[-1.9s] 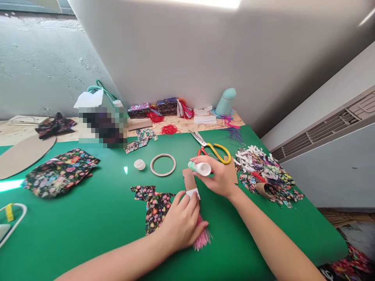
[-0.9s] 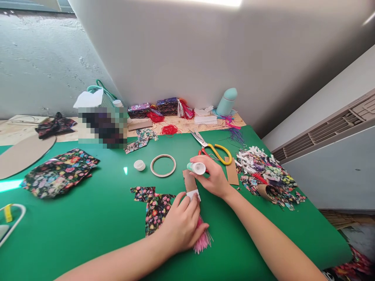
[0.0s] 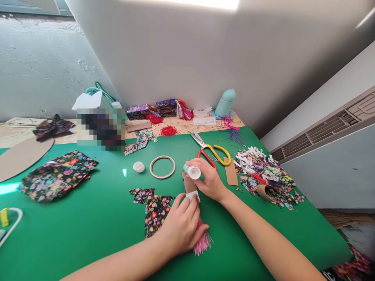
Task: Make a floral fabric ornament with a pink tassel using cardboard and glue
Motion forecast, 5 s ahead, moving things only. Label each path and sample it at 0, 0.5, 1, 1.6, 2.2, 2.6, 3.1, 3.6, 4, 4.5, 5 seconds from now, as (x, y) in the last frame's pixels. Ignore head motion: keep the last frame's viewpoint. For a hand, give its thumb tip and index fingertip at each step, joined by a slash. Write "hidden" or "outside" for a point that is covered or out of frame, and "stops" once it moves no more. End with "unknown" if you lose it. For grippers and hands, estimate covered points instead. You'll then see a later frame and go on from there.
white and green glue stick: (192, 172) (188, 169) (192, 170) (187, 172) (186, 170) (193, 165) (183, 164) (183, 162) (182, 164) (188, 163) (191, 166)
left hand: (207, 224)/(201, 203) (208, 225)/(201, 203) (208, 225)/(200, 205) (208, 224)/(201, 204) (208, 225)/(201, 204) (208, 225)/(201, 202) (209, 230)/(200, 203) stops
right hand: (191, 174)/(186, 165) (186, 176)/(183, 168) (189, 178)/(186, 167) (186, 175)/(181, 169) (183, 176)/(181, 168) (191, 172)/(190, 156) (184, 173)/(178, 158) (185, 172)/(179, 157) (185, 172)/(179, 158) (190, 172)/(182, 160) (193, 174)/(184, 163)

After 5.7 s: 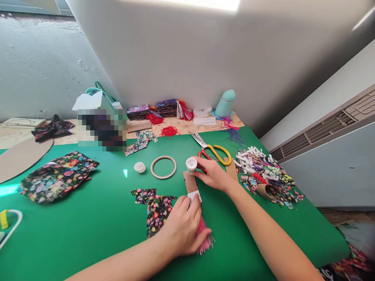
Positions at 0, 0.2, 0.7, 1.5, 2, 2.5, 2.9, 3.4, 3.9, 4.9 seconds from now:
white and green glue stick: (192, 165) (193, 170) (192, 173) (193, 173) (192, 169) (190, 172) (187, 177) (188, 176) (189, 182) (188, 187)
right hand: (194, 174)/(186, 163) (194, 178)/(186, 168) (195, 180)/(185, 170) (195, 181)/(185, 170) (195, 178)/(187, 167) (193, 179)/(184, 169) (190, 183)/(180, 175) (191, 184)/(180, 175) (192, 188)/(181, 179) (191, 193)/(182, 188)

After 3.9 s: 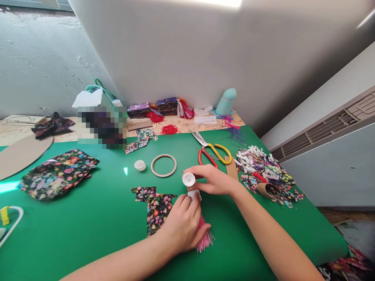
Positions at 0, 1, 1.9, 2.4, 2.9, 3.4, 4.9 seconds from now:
white and green glue stick: (189, 180) (188, 185) (194, 184) (195, 177) (214, 155) (231, 142) (228, 146)
left hand: (209, 224)/(201, 200) (209, 223)/(202, 200) (209, 224)/(201, 199) (210, 224)/(202, 200) (209, 226)/(201, 201) (207, 223)/(201, 202) (170, 179)/(173, 180)
right hand: (192, 186)/(181, 178) (191, 192)/(182, 186) (196, 188)/(185, 181) (198, 186)/(188, 176) (214, 159)/(225, 142) (230, 145)/(236, 141) (235, 149)/(271, 132)

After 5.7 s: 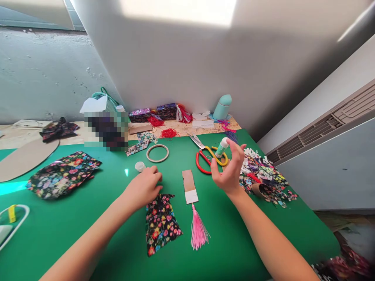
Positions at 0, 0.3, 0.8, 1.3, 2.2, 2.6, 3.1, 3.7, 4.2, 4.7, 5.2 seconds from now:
small notched floral fabric piece: (161, 221) (161, 222) (167, 212) (177, 192) (186, 176) (185, 180) (183, 189) (185, 193) (187, 190) (190, 198) (186, 192)
left hand: (159, 185)/(160, 185) (153, 194)/(158, 202) (165, 197)/(165, 203) (166, 185)/(168, 187) (168, 170)/(177, 178) (175, 180)/(177, 178) (172, 186)/(177, 183) (175, 188)/(180, 184) (178, 187)/(184, 183) (178, 196)/(186, 190) (178, 187)/(184, 183)
right hand: (214, 160)/(231, 143) (206, 167)/(208, 152) (174, 208)/(174, 203) (186, 186)/(189, 183) (200, 172)/(194, 175) (197, 180)/(192, 175) (195, 191)/(189, 182) (196, 195)/(191, 187) (201, 193)/(193, 187) (200, 202)/(194, 192) (199, 190)/(193, 186)

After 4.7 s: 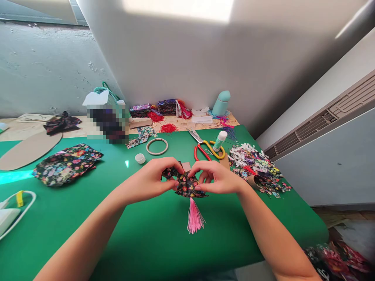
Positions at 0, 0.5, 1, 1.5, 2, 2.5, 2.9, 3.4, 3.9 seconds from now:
left hand: (175, 181)/(183, 176) (176, 175)/(181, 171) (178, 175)/(182, 171) (180, 176)/(182, 170) (179, 177)/(181, 171) (177, 172)/(180, 168) (177, 171)/(181, 166) (177, 170)/(181, 165) (178, 171)/(184, 163)
right hand: (196, 189)/(191, 180) (196, 179)/(191, 175) (194, 175)/(192, 171) (196, 183)/(190, 171) (196, 178)/(193, 175) (194, 174)/(191, 172) (194, 171)/(189, 169) stops

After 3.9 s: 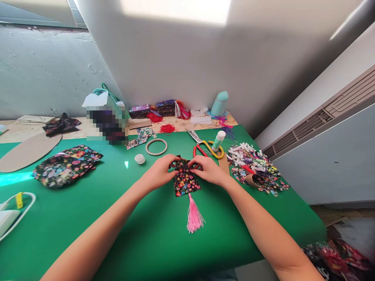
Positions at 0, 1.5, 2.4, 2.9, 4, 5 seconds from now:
plain brown cardboard strip: (224, 165) (224, 165) (224, 165) (224, 165) (223, 164) (198, 168)
left hand: (177, 171)/(183, 163) (176, 173)/(183, 163) (174, 169)/(177, 158) (179, 165)/(178, 156) (181, 169)/(184, 164) (183, 191)/(190, 181)
right hand: (193, 170)/(189, 168) (193, 170)/(187, 167) (190, 172)/(185, 166) (195, 166)/(192, 158) (225, 171)/(229, 167) (204, 169)/(203, 175)

